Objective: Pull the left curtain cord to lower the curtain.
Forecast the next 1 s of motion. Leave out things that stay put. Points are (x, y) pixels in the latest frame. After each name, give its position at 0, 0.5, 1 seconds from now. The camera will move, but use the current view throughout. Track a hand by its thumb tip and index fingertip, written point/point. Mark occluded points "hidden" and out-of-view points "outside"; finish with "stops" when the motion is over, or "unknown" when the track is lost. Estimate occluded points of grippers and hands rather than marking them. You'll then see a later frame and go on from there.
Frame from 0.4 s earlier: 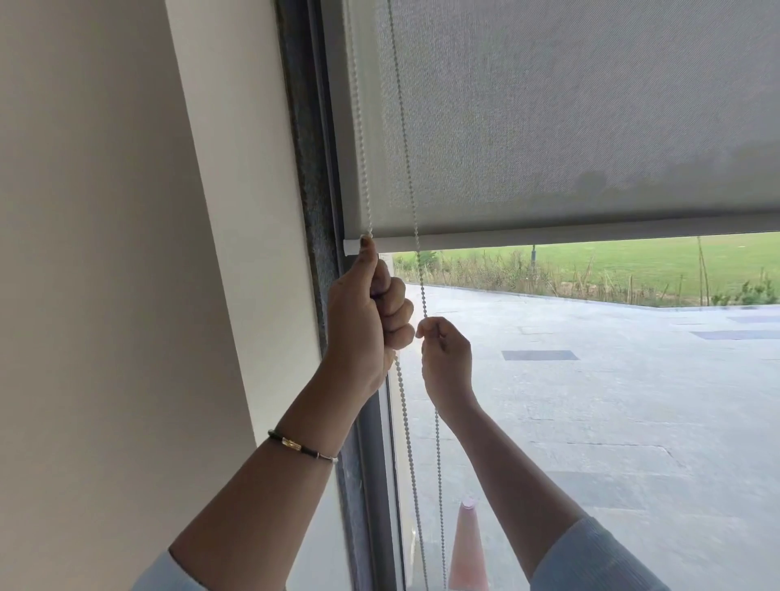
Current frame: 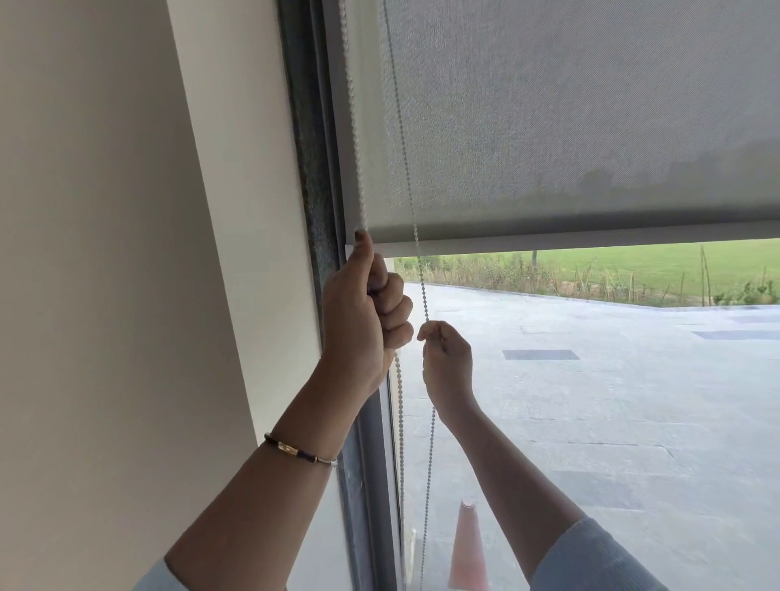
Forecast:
white beaded cord loop: (378, 290) (366, 300) (371, 311)
left hand: (367, 234)/(367, 295) (354, 251)/(356, 311) (357, 265)/(357, 325)
right hand: (433, 341)/(419, 344) (435, 331)/(420, 334) (435, 323)/(419, 325)

